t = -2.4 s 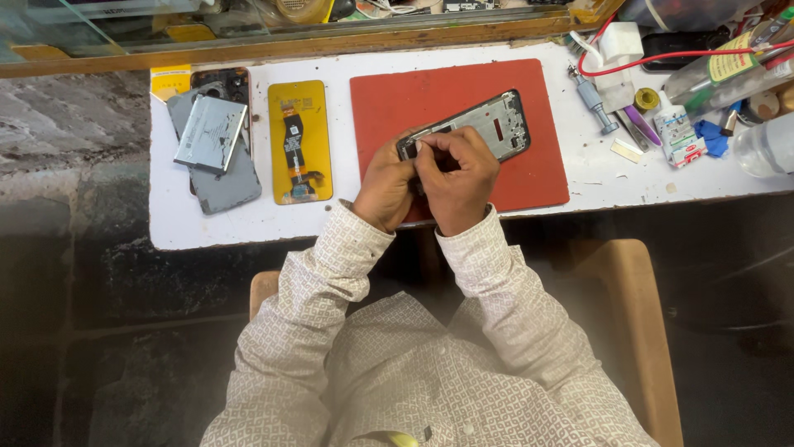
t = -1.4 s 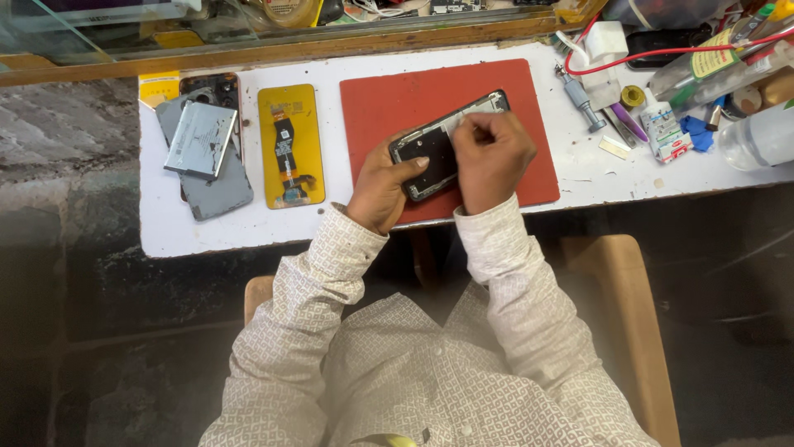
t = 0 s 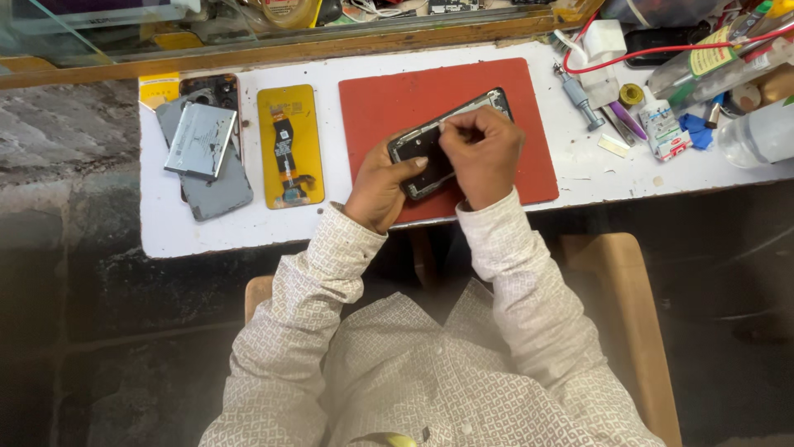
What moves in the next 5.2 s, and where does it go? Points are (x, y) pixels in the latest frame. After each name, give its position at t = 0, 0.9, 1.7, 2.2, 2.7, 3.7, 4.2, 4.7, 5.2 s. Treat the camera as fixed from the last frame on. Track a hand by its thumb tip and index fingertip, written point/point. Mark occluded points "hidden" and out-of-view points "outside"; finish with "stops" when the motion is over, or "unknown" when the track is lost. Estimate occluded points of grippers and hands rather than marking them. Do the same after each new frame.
right hand: (447, 124)/(449, 127) (403, 152)/(406, 149) (400, 153)/(405, 154) (453, 120)/(453, 121) (480, 97)/(486, 100) (478, 135)/(477, 130) (494, 109)/(498, 109) stops

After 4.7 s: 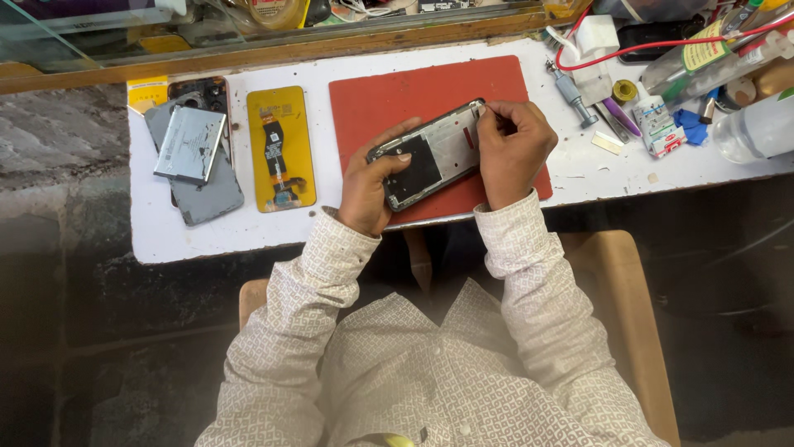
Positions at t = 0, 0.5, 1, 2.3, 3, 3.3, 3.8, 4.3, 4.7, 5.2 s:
right hand: (489, 107)/(491, 106) (486, 107)/(488, 107) (485, 107)/(487, 108) (469, 114)/(471, 114) (454, 120)/(455, 118) (468, 115)/(470, 114) (459, 120)/(461, 119) stops

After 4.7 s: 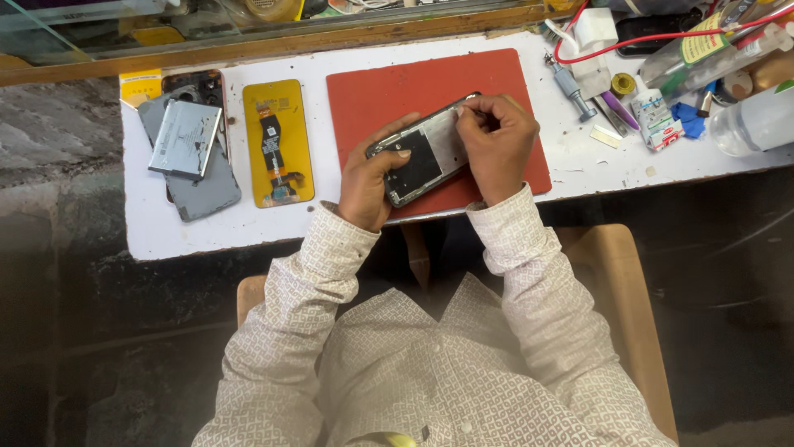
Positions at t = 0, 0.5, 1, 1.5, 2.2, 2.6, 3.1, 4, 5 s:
right hand: (463, 109)/(465, 109) (459, 109)/(462, 111) (459, 109)/(462, 108) (460, 109)/(461, 106) (468, 105)/(468, 103) (464, 109)/(464, 107) (463, 108)/(463, 105) (465, 103)/(465, 102) (483, 93)/(486, 95)

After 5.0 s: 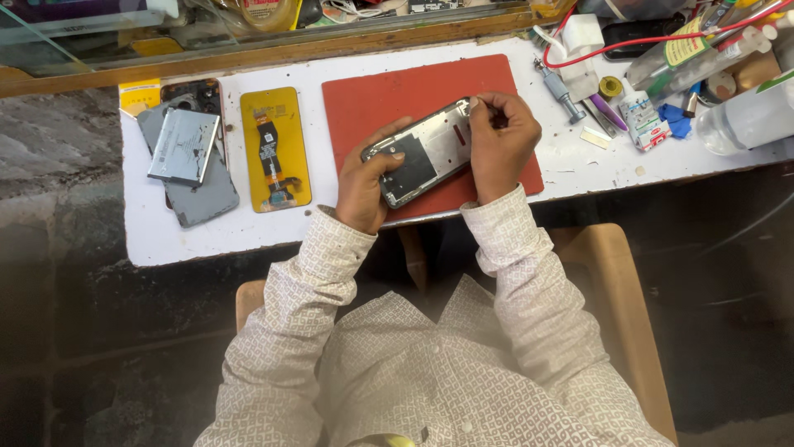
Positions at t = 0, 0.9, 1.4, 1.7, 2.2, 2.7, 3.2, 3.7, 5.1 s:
right hand: (475, 98)/(477, 100) (473, 101)/(475, 99) (468, 104)/(469, 103) (464, 104)/(466, 104) (458, 109)/(460, 109) (448, 116)/(449, 114) (439, 121)/(440, 118) (452, 110)/(453, 109) (437, 120)/(438, 119)

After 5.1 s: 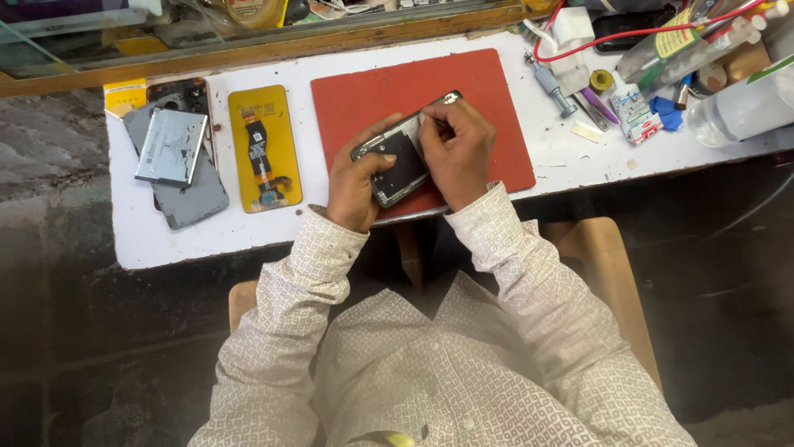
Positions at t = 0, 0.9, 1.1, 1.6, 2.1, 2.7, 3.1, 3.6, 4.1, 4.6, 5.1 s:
left hand: (387, 161)/(398, 119) (388, 163)/(399, 118) (389, 163)/(401, 119) (389, 161)/(399, 118) (389, 160)/(399, 118) (392, 162)/(402, 118) (391, 161)/(401, 117) (393, 162)/(402, 117) (391, 151)/(401, 115) (406, 164)/(405, 110) (403, 158)/(405, 110)
right hand: (427, 116)/(428, 115) (421, 118)/(422, 116) (461, 88)/(464, 86) (468, 104)/(468, 97) (470, 95)/(472, 96) (452, 104)/(452, 105) (432, 116)/(434, 116) (445, 108)/(445, 111) (384, 147)/(385, 145) (383, 149)/(388, 146) (379, 152)/(380, 149)

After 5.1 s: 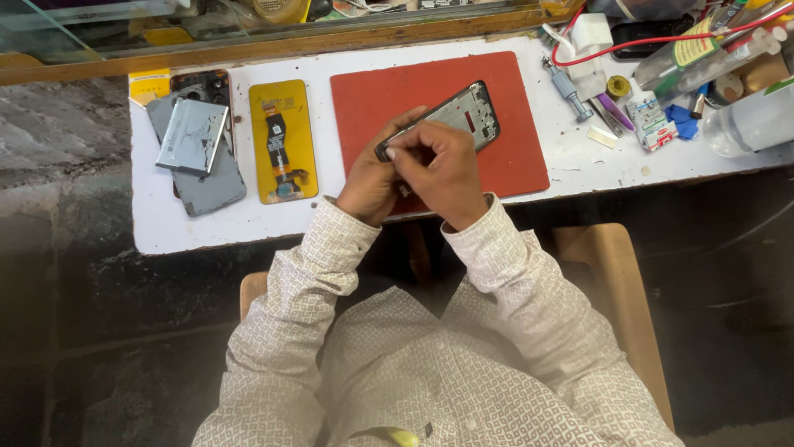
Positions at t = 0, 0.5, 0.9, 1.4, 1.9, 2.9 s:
left hand: (418, 157)/(421, 109) (416, 174)/(423, 111) (418, 156)/(423, 109) (417, 172)/(422, 112) (416, 173)/(422, 112) (417, 161)/(420, 108)
right hand: (395, 150)/(396, 146) (485, 81)/(488, 83) (396, 152)/(398, 149) (464, 99)/(460, 102) (483, 80)/(488, 84) (402, 145)/(403, 144)

